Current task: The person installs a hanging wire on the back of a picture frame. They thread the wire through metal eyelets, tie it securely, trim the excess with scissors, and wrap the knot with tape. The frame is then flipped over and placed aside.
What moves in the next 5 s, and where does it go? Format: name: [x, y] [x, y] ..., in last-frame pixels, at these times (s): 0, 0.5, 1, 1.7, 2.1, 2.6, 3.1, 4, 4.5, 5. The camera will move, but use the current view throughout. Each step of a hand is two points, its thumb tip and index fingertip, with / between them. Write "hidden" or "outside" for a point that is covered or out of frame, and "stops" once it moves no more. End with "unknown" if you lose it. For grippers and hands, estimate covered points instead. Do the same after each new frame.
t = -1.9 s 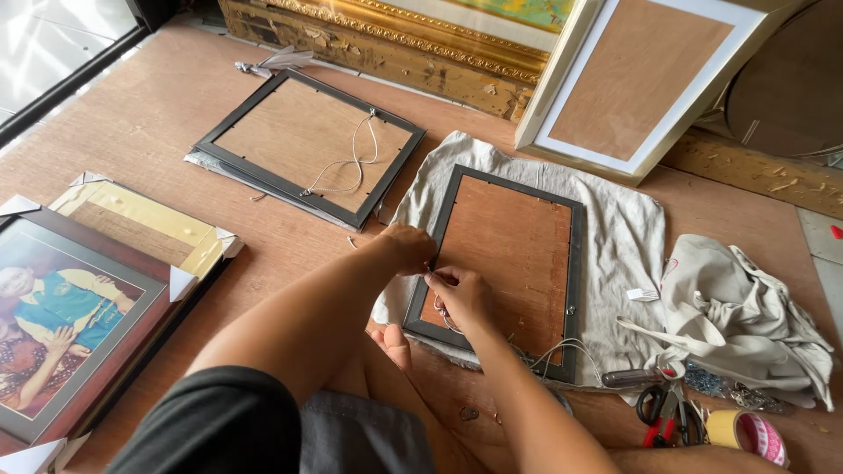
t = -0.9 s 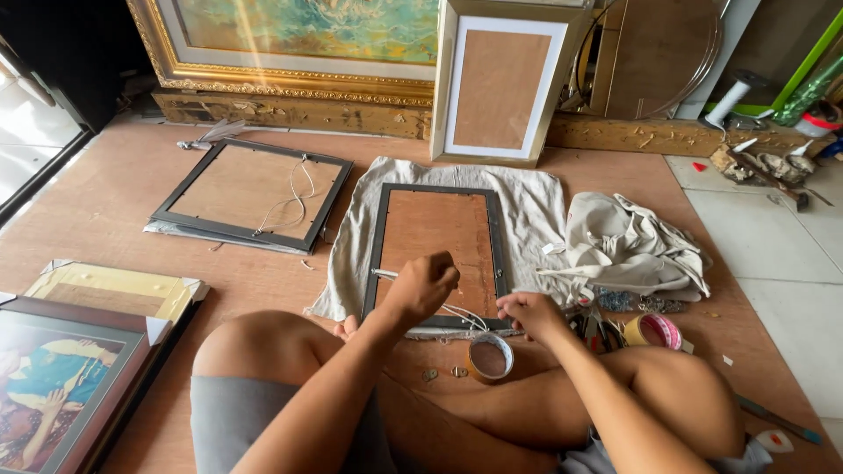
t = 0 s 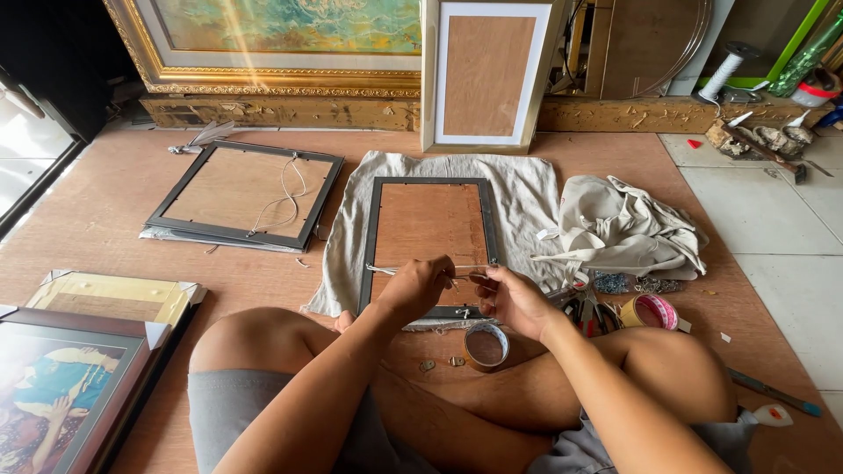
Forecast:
white hanging cord: [464, 271] [458, 278] [466, 268] [465, 264] [462, 281] [464, 284] [458, 278] [468, 273] [434, 277] [434, 269]
left hand: [445, 276]/[449, 278] [448, 293]/[448, 293] [450, 271]/[451, 270] [459, 282]/[464, 276] [459, 288]/[459, 275] [459, 286]/[460, 274] [451, 282]/[454, 267] [449, 269]/[449, 273] [419, 324]/[399, 299] [409, 333]/[396, 288]
right hand: [485, 272]/[481, 272] [479, 277]/[478, 274] [502, 251]/[496, 268] [467, 289]/[464, 255] [466, 287]/[462, 275] [462, 290]/[466, 274] [474, 279]/[477, 266] [494, 289]/[485, 253] [471, 279]/[461, 287] [478, 274]/[469, 288]

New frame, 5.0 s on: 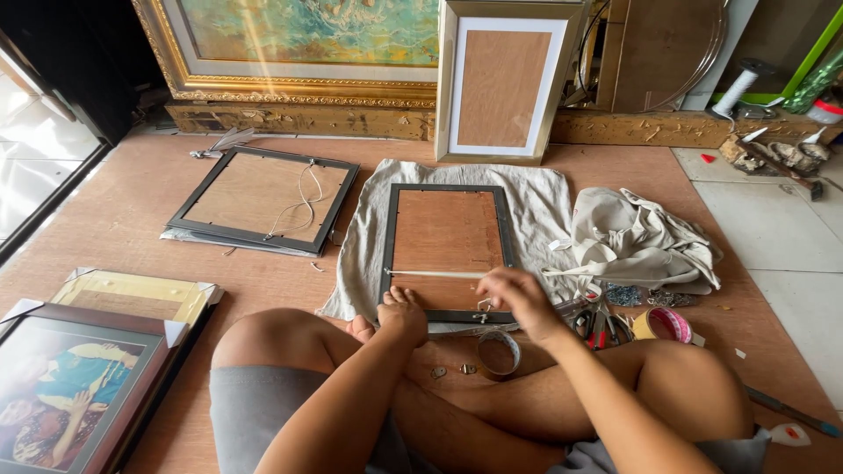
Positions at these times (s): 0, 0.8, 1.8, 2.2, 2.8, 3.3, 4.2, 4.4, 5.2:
white hanging cord: [445, 274] [509, 252] [498, 277] [454, 316] [487, 317] [493, 316] stops
left hand: [418, 338]/[405, 293] [423, 339]/[402, 289] [433, 311]/[435, 294] [462, 279]/[466, 283] [499, 264]/[509, 261] [508, 271]/[509, 263] [511, 260]/[516, 256] [505, 261]/[510, 258] [502, 257]/[503, 258]
right hand: [489, 279]/[479, 293] [645, 233]/[633, 239] [629, 229]/[637, 230] [508, 264]/[509, 259] [514, 265]/[516, 258] [509, 264]/[513, 258] [513, 263]/[516, 259] [512, 264]/[516, 261] [504, 264]/[505, 261]

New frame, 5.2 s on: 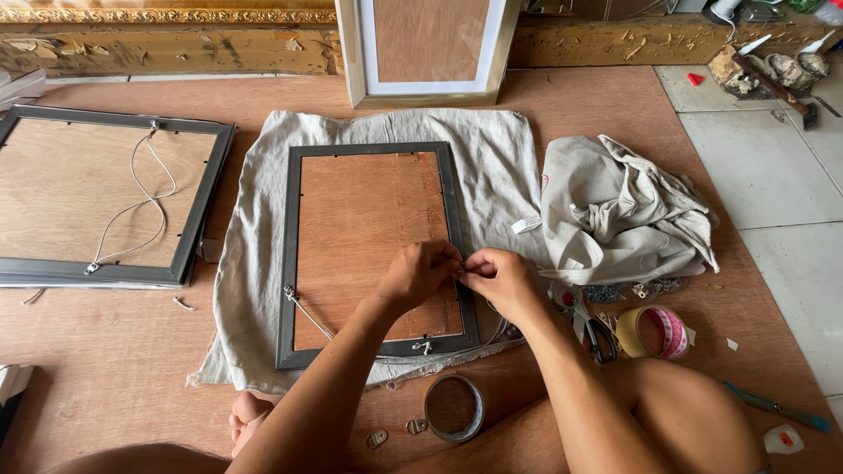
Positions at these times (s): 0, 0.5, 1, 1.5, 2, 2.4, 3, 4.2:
white hanging cord: [454, 352] [463, 352] [472, 328] [470, 327] [469, 326] [469, 326] [467, 327] [426, 304]
left hand: [458, 266]/[459, 265] [446, 277]/[451, 279] [447, 267]/[443, 280] [447, 265]/[451, 279] [455, 267]/[451, 264] [455, 266]/[453, 264] [454, 271]/[452, 266] [465, 219]/[480, 224]
right hand: [461, 278]/[462, 269] [481, 267]/[480, 272] [486, 268]/[478, 270] [492, 265]/[488, 269] [472, 274]/[475, 284] [462, 280]/[470, 287] [457, 278]/[468, 283] [507, 207]/[498, 205]

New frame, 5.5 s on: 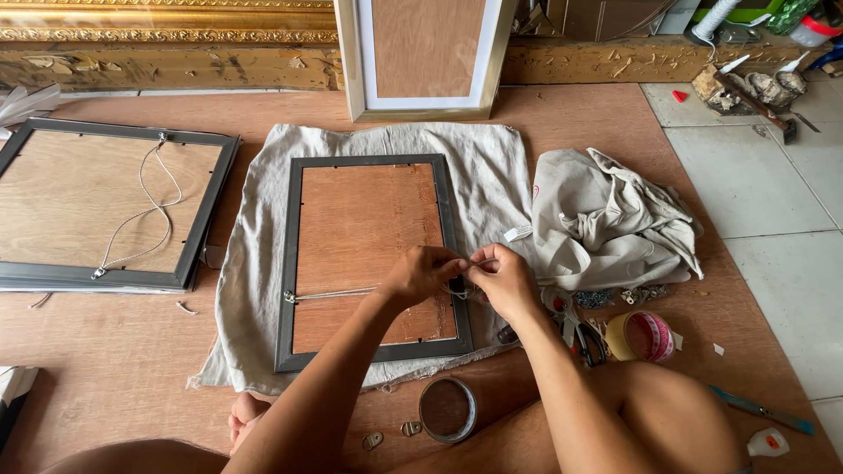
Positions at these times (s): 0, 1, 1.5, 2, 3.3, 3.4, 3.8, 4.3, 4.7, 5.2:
left hand: [463, 264]/[466, 264] [454, 277]/[450, 270] [449, 272]/[450, 271] [448, 273]/[449, 271] [453, 269]/[455, 271] [454, 262]/[454, 266] [451, 233]/[445, 234] [444, 261]/[450, 228] [443, 258]/[437, 238] [445, 270]/[447, 248]
right hand: [466, 270]/[471, 263] [463, 290]/[473, 299] [458, 295]/[464, 301] [459, 286]/[463, 293] [448, 283]/[458, 290] [448, 280]/[461, 286] [463, 260]/[461, 263] [469, 249]/[466, 248] [466, 262]/[472, 251] [448, 292]/[453, 262]

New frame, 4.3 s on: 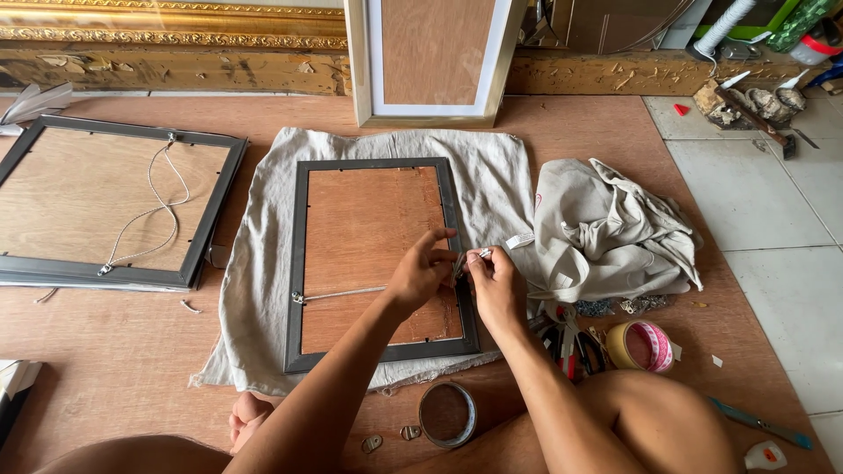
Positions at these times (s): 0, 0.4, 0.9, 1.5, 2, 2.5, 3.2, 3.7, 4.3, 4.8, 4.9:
white hanging cord: [375, 290] [375, 288] [373, 286] [347, 289] [408, 311] [416, 324] [342, 327] [333, 316] stops
left hand: [448, 266]/[454, 233] [447, 262]/[442, 242] [449, 274]/[452, 252] [440, 269]/[428, 243] [403, 390]/[393, 312] [404, 365]/[389, 348] [428, 287]/[425, 306] [431, 301]/[428, 301] [431, 275]/[432, 302] [442, 291]/[427, 310] [438, 294]/[427, 308]
right hand: [473, 254]/[470, 253] [470, 267]/[475, 256] [451, 297]/[456, 267] [461, 261]/[454, 266] [465, 279]/[456, 275] [472, 296]/[457, 294] [432, 324]/[424, 316] [453, 320]/[435, 317] [458, 275]/[452, 285] [421, 313]/[416, 325] [417, 314]/[414, 327]

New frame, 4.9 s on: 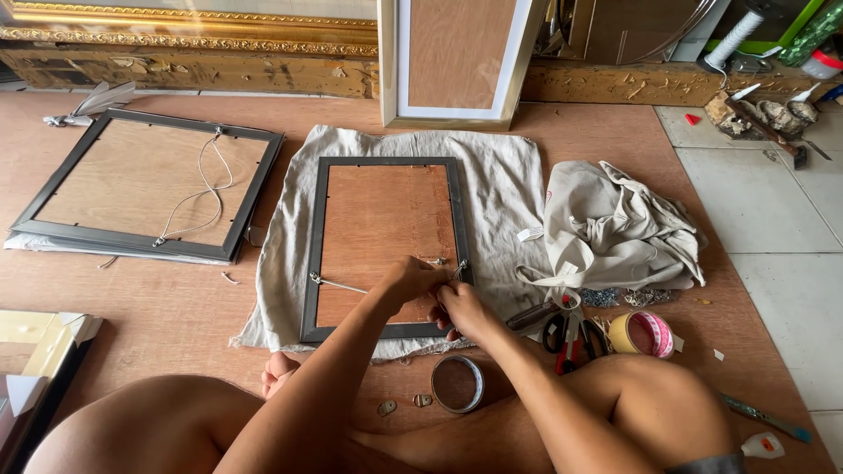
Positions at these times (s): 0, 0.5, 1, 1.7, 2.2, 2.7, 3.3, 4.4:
white hanging cord: [362, 291] [363, 291] [360, 290] [360, 288] [373, 284] [376, 280] [381, 272] [389, 272]
left hand: [453, 276]/[442, 289] [440, 266]/[437, 279] [436, 261]/[433, 273] [446, 277]/[440, 280] [445, 270]/[447, 263] [447, 269]/[449, 269] [463, 255]/[451, 236] [463, 270]/[461, 246]
right hand: [433, 292]/[429, 304] [428, 306]/[424, 319] [455, 273]/[450, 274] [450, 263]/[452, 267] [453, 272]/[472, 266] [453, 274]/[471, 264] [473, 253]/[466, 251] [491, 217]/[491, 232]

